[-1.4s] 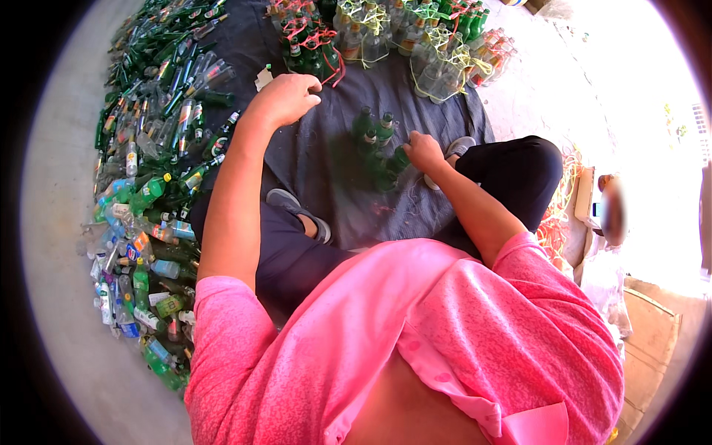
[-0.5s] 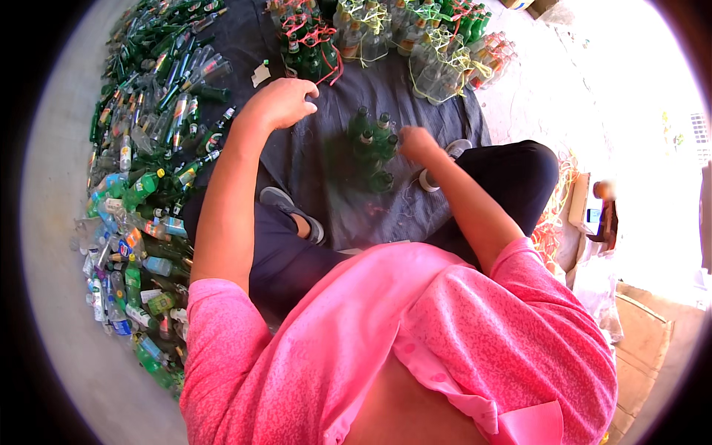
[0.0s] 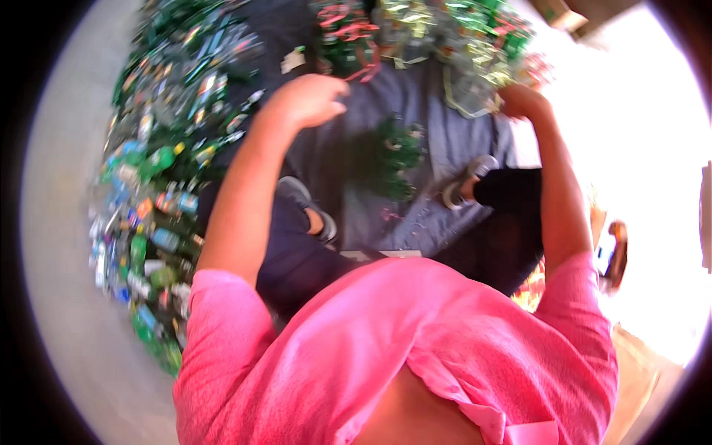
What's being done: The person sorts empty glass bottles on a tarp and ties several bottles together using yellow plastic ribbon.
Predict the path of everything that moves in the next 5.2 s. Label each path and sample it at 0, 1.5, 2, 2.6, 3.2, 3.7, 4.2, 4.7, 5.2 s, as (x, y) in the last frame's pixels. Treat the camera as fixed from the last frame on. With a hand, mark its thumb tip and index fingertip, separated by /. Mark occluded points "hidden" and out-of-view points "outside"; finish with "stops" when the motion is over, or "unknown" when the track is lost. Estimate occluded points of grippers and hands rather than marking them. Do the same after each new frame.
green glass bottle with red label: (239, 118) (239, 118) (239, 118) (239, 118) (254, 117) (291, 40) (399, 168) (464, 197) (444, 177)
left hand: (340, 109)/(342, 94) (360, 126)/(363, 122) (292, 65)/(295, 60) (240, 119)/(238, 113) (252, 125)/(249, 112) (287, 59)/(282, 32) (394, 190)/(398, 144) (360, 146)/(359, 125) (355, 147)/(356, 128)
right hand: (498, 109)/(498, 98) (459, 112)/(453, 97) (462, 111)/(456, 95) (484, 117)/(479, 105) (475, 107)/(472, 96) (466, 111)/(464, 96) (416, 159)/(417, 144) (488, 164)/(492, 167) (446, 161)/(459, 162)

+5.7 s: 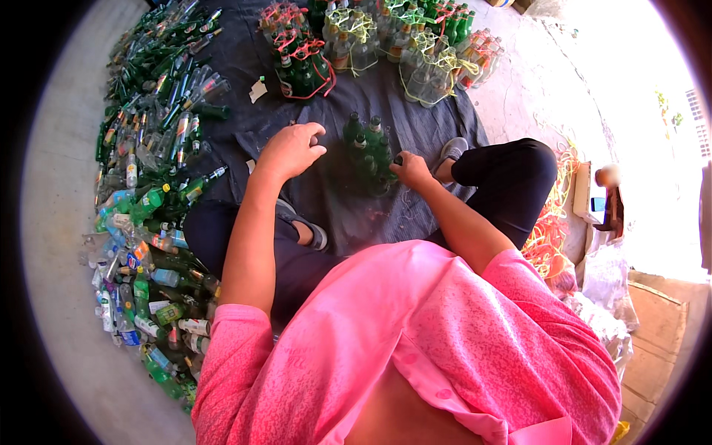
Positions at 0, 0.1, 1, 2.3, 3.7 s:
left hand: (319, 148)/(319, 134) (317, 150)/(316, 135) (269, 152)/(271, 138) (318, 150)/(319, 134) (327, 97)/(324, 89)
right hand: (392, 166)/(398, 161) (393, 167)/(397, 161) (428, 102)/(438, 100) (397, 111)/(389, 97) (457, 77)/(454, 80)

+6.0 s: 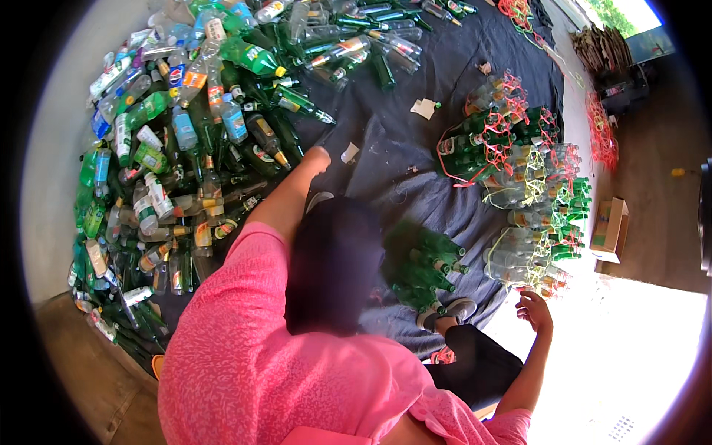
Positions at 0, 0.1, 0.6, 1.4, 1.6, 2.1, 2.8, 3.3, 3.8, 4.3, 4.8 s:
green glass bottle with neck label: (298, 103) (298, 103) (296, 102) (391, 134) (450, 160) (420, 245) (421, 250) (421, 250) hidden hidden hidden
left hand: (327, 165)/(326, 165) (333, 145)/(333, 139) (333, 125)/(331, 126) (400, 113)/(404, 99) (463, 123)/(467, 117) (427, 231)/(431, 218) (422, 223)/(436, 208) (433, 235)/(443, 218) (459, 227)/(461, 212) (472, 220)/(475, 204) (492, 208)/(498, 199)
right hand: (522, 300)/(519, 296) (522, 298)/(519, 293) (518, 290)/(516, 285) (509, 267)/(511, 259) (496, 273)/(499, 261) (501, 287)/(504, 275) (496, 288)/(501, 275) (499, 297)/(503, 283) (512, 289)/(513, 273) (533, 290)/(530, 286) (542, 288)/(541, 284)

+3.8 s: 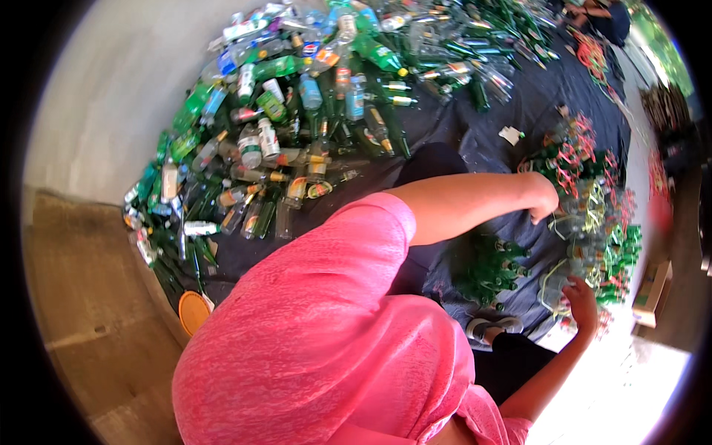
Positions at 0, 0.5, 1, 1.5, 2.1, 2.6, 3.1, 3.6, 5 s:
plain green glass bottle: (265, 216) (265, 216) (265, 216) (265, 216) (265, 216) (265, 216) (269, 210) (265, 242) (572, 266)
left hand: (531, 223)/(534, 213) (542, 222)/(546, 211) (560, 207)/(565, 204) (426, 93)/(427, 90) (304, 263)/(303, 267) (273, 230)/(265, 225) (271, 230)/(261, 225) (281, 267)/(276, 269) (522, 287)/(533, 271)
right hand: (566, 292)/(569, 281) (579, 315)/(577, 312) (588, 314)/(587, 311) (587, 310)/(589, 303) (585, 312)/(584, 309) (587, 314)/(585, 315) (582, 314)/(581, 313) (578, 308)/(577, 306) (544, 264)/(549, 255)

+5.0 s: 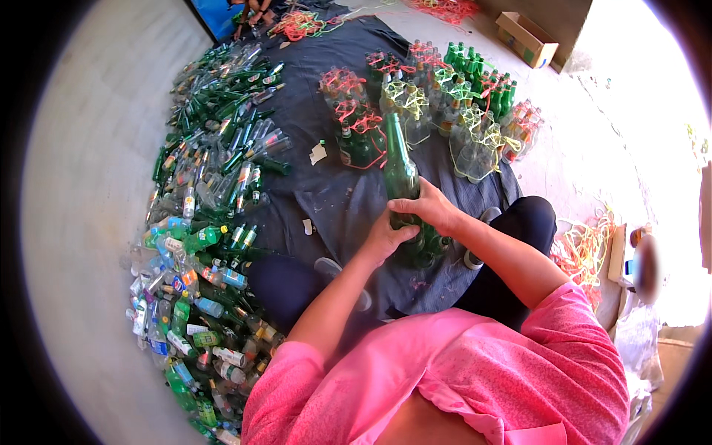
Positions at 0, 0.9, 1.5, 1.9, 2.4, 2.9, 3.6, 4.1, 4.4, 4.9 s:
plain green glass bottle: (400, 176) (374, 226) (388, 245) (394, 250) (397, 246) (399, 243) (400, 240) hidden hidden hidden
left hand: (415, 227)/(410, 206) (352, 184)/(350, 199) (389, 222)/(372, 223) (391, 240)/(378, 236) (393, 238)/(383, 234) (398, 239)/(391, 229) (378, 227)/(379, 224) (367, 187)/(362, 190) (227, 179)/(226, 165) (311, 369)/(310, 369)
right hand: (392, 203)/(396, 188) (379, 260)/(386, 229) (401, 253)/(396, 230) (413, 212)/(410, 195) (413, 209)/(410, 195) (415, 213)/(412, 201) (419, 213)/(416, 199) (418, 223)/(416, 217) (419, 222)/(417, 214) (477, 133)/(469, 128)

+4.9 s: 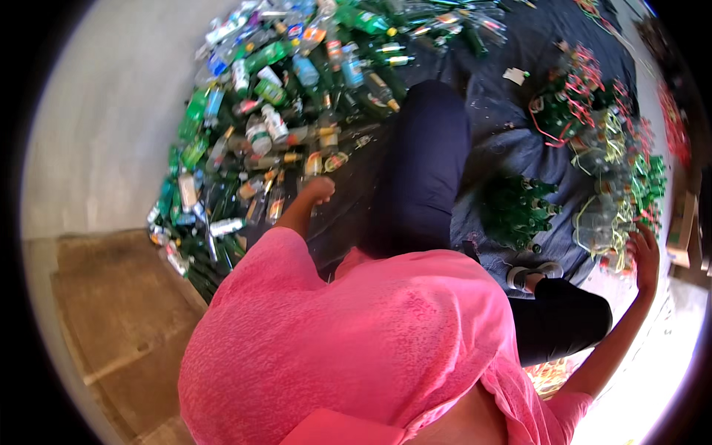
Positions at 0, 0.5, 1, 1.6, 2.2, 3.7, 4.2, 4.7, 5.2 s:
green glass bottle with yellow-red label: (339, 158) (339, 158) (339, 158) (353, 149) (352, 171) (531, 224) (519, 230) (515, 225) (515, 225)
left hand: (330, 198)/(329, 197) (359, 225)/(361, 228) (390, 184)/(390, 187) (376, 150)/(372, 147) (390, 176)/(388, 175) (510, 208)/(516, 195) (501, 223)/(509, 213) (498, 221)/(508, 206) (534, 144)/(538, 149)
right hand: (637, 239)/(636, 228) (616, 253)/(614, 253) (614, 255)/(612, 256) (610, 273)/(609, 272) (609, 262)/(607, 262) (617, 233)/(618, 231) (611, 242)/(612, 239) (605, 241)/(607, 237) (639, 326)/(640, 318)

